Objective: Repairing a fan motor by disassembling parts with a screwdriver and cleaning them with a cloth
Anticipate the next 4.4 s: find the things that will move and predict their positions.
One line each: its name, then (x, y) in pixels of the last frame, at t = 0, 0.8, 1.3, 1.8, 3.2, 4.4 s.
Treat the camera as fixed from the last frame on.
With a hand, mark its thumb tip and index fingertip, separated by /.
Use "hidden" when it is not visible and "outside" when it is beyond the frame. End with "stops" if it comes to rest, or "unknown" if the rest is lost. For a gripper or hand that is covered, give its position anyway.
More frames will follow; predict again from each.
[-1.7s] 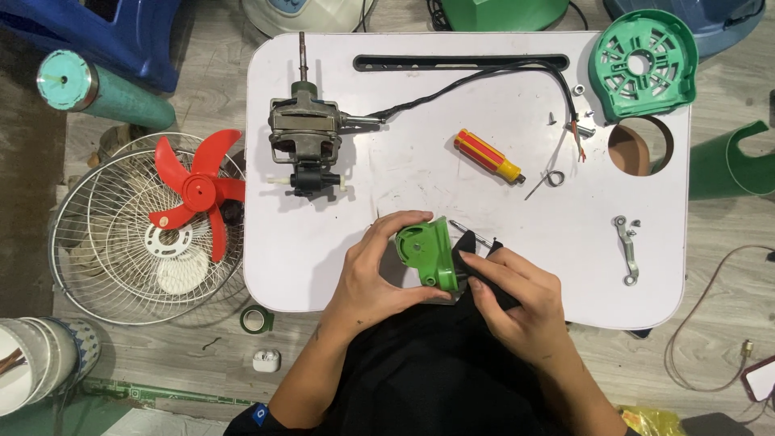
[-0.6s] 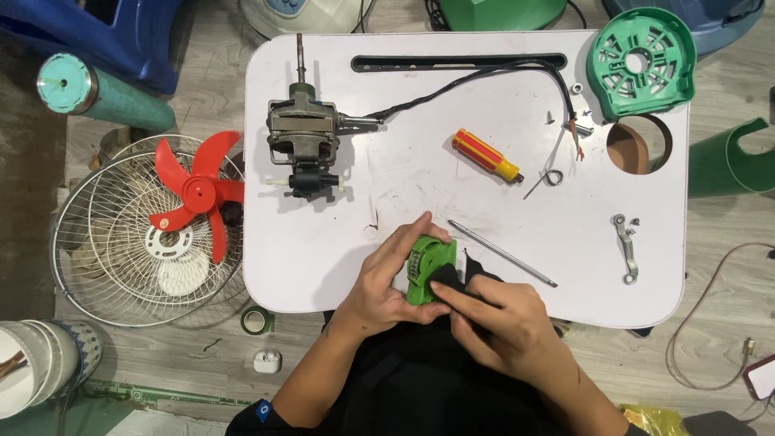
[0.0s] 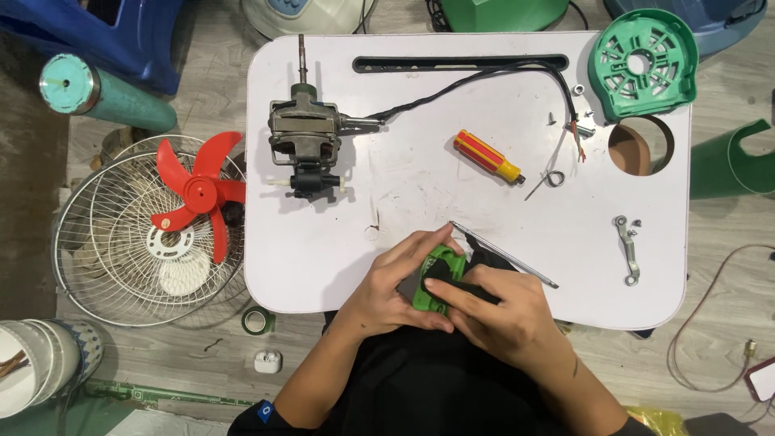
green plastic fan neck housing: (438, 279) (422, 275) (423, 262) (415, 240) (412, 273) (421, 234)
black cloth: (475, 271) (482, 257) (486, 247) (482, 255) (470, 261) (469, 263)
left hand: (448, 330)/(448, 226) (444, 290)/(445, 227) (433, 273)/(429, 205) (415, 257)/(452, 226) (428, 280)/(411, 236) (436, 286)/(408, 180)
right hand: (451, 299)/(429, 284) (471, 273)/(451, 261) (477, 265)/(460, 246) (463, 260)/(445, 252) (464, 271)/(447, 259) (463, 246)/(455, 262)

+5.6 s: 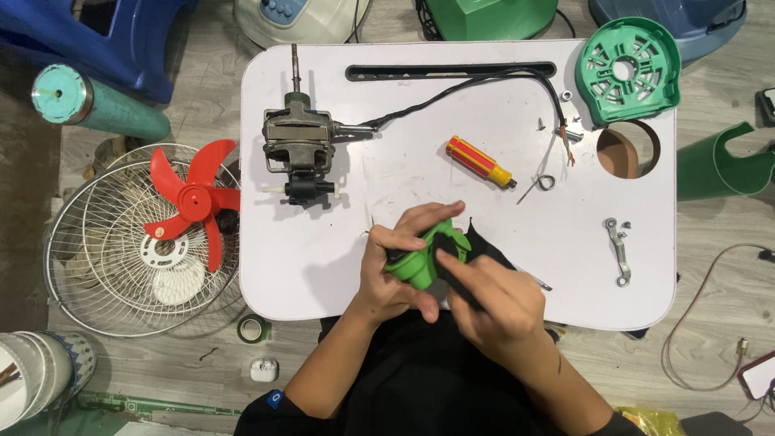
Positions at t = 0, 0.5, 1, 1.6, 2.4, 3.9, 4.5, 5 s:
green plastic fan neck housing: (426, 254) (419, 249) (419, 233) (423, 236) (397, 218) stops
black cloth: (472, 263) (461, 279) (487, 255) (484, 258) (495, 261) (428, 289) stops
left hand: (430, 314)/(420, 249) (422, 313)/(403, 243) (405, 237)/(403, 204) (414, 256)/(404, 227) (418, 238)/(395, 224) (394, 340)/(386, 335) (399, 373)/(393, 370) (386, 339)/(379, 340)
right hand: (452, 276)/(441, 254) (439, 294)/(425, 274) (480, 264)/(473, 244) (475, 268)/(468, 246) (519, 245)/(517, 243) (522, 265)/(513, 245) (559, 203)/(549, 168) (546, 204)/(539, 186)

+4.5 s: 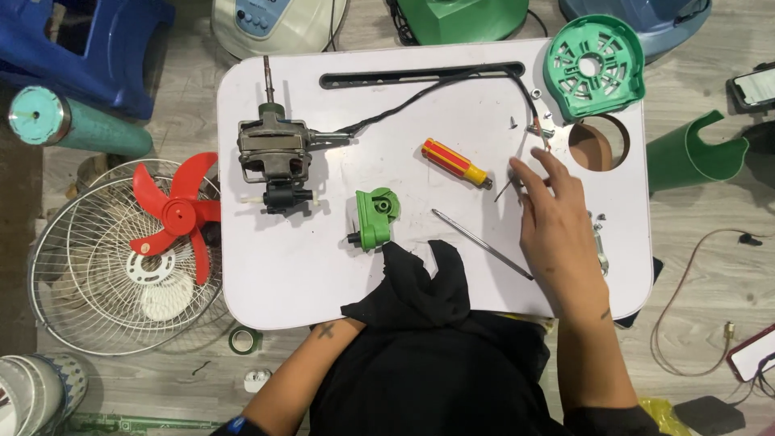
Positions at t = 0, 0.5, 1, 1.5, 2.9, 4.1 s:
black cloth: (412, 289) (412, 289) (412, 289) (412, 289) (456, 293) (460, 238)
metal torsion spring: (515, 182) (510, 185) (512, 184) (504, 193) hidden hidden
left hand: (392, 374)/(387, 371) (377, 341)/(371, 342) (394, 331)/(387, 333) (407, 303)/(400, 307) (431, 297)/(429, 293) (444, 255)/(463, 235)
right hand: (529, 195)/(517, 161) (519, 197)/(512, 180) (528, 194)/(518, 182) (517, 194)/(510, 188) (494, 257)/(502, 257) (470, 255)/(472, 256)

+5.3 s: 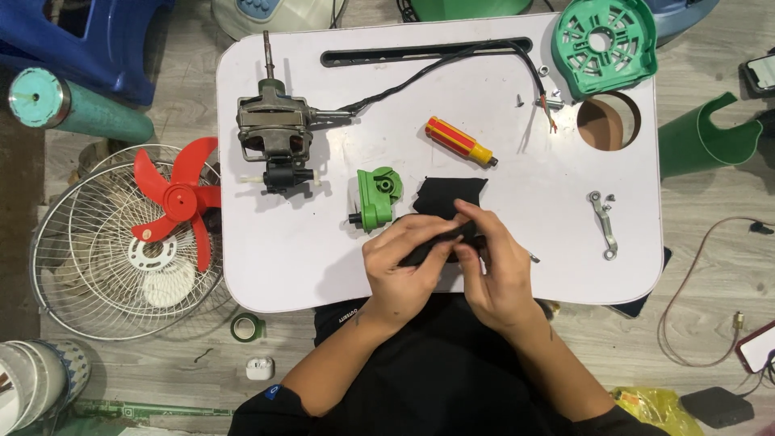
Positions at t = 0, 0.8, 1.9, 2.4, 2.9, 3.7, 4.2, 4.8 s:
green plastic fan neck housing: (378, 197) (378, 197) (380, 219) (382, 220) (390, 224) (381, 218) (383, 227) (382, 230)
black cloth: (446, 218) (459, 213) (443, 236) (441, 230) (440, 233) (443, 237) (440, 237) (448, 240)
left hand: (453, 232)/(455, 226) (448, 241)/(459, 215) (407, 252)/(384, 180) (409, 247)/(377, 172) (419, 249)/(390, 178) (414, 245)/(371, 174) (422, 253)/(381, 193) (409, 264)/(365, 197)
right hand: (463, 244)/(462, 203) (448, 249)/(473, 202) (423, 238)/(422, 228) (433, 234)/(409, 224) (436, 234)/(420, 221) (436, 237)/(426, 228) (438, 238)/(417, 231) (440, 251)/(439, 245)

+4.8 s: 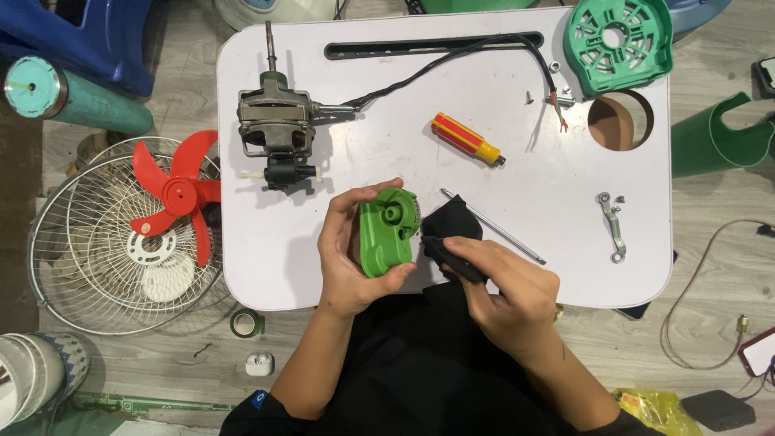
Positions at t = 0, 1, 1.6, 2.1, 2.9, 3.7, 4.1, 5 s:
green plastic fan neck housing: (387, 231) (391, 244) (397, 239) (395, 238) (396, 239) (395, 237) (410, 241) (409, 238)
black cloth: (453, 240) (440, 262) (446, 246) (454, 250) (447, 238) (458, 237) (470, 227) (468, 219)
left hand: (415, 267)/(370, 198) (413, 291)/(370, 220) (437, 264)/(393, 222) (439, 262)/(391, 213) (431, 256)/(396, 205) (412, 260)/(384, 218) (422, 265)/(417, 215) (412, 260)/(429, 205)
right hand: (447, 255)/(447, 248) (427, 282)/(427, 277) (454, 248)/(444, 252) (462, 248)/(468, 244) (455, 241)/(440, 246) (463, 238)/(454, 239) (479, 238)/(454, 240) (447, 253)/(426, 241)

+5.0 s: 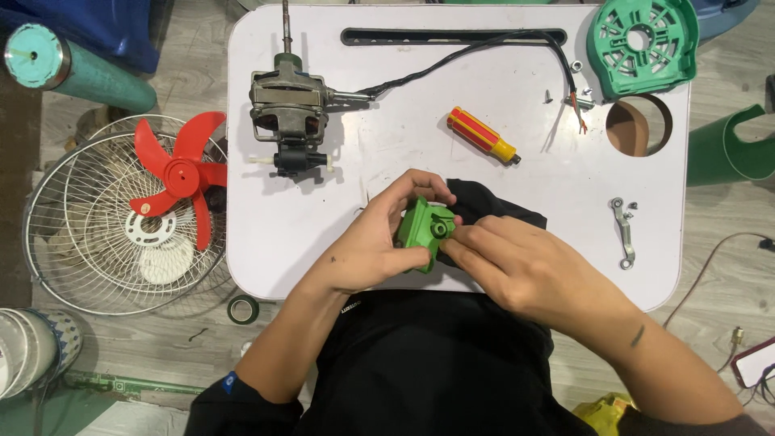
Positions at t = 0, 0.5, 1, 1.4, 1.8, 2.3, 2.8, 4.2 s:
green plastic fan neck housing: (426, 231) (423, 225) (404, 204) (410, 196) (402, 197) (402, 197) (405, 200) (422, 236)
black cloth: (488, 216) (484, 214) (511, 242) (494, 268) (480, 266) (484, 262) (486, 248) (495, 247)
left hand: (426, 255)/(447, 199) (416, 251)/(449, 190) (403, 229)/(422, 177) (408, 214)/(427, 177) (476, 253)/(460, 243) (444, 225)/(442, 176) (411, 244)/(410, 165) (427, 239)/(442, 214)
right hand: (464, 249)/(443, 235) (447, 245)/(444, 246) (520, 232)/(507, 225) (505, 230)/(489, 226) (487, 241)/(484, 226) (487, 230)/(490, 219) (500, 218)/(507, 191) (477, 271)/(453, 267)

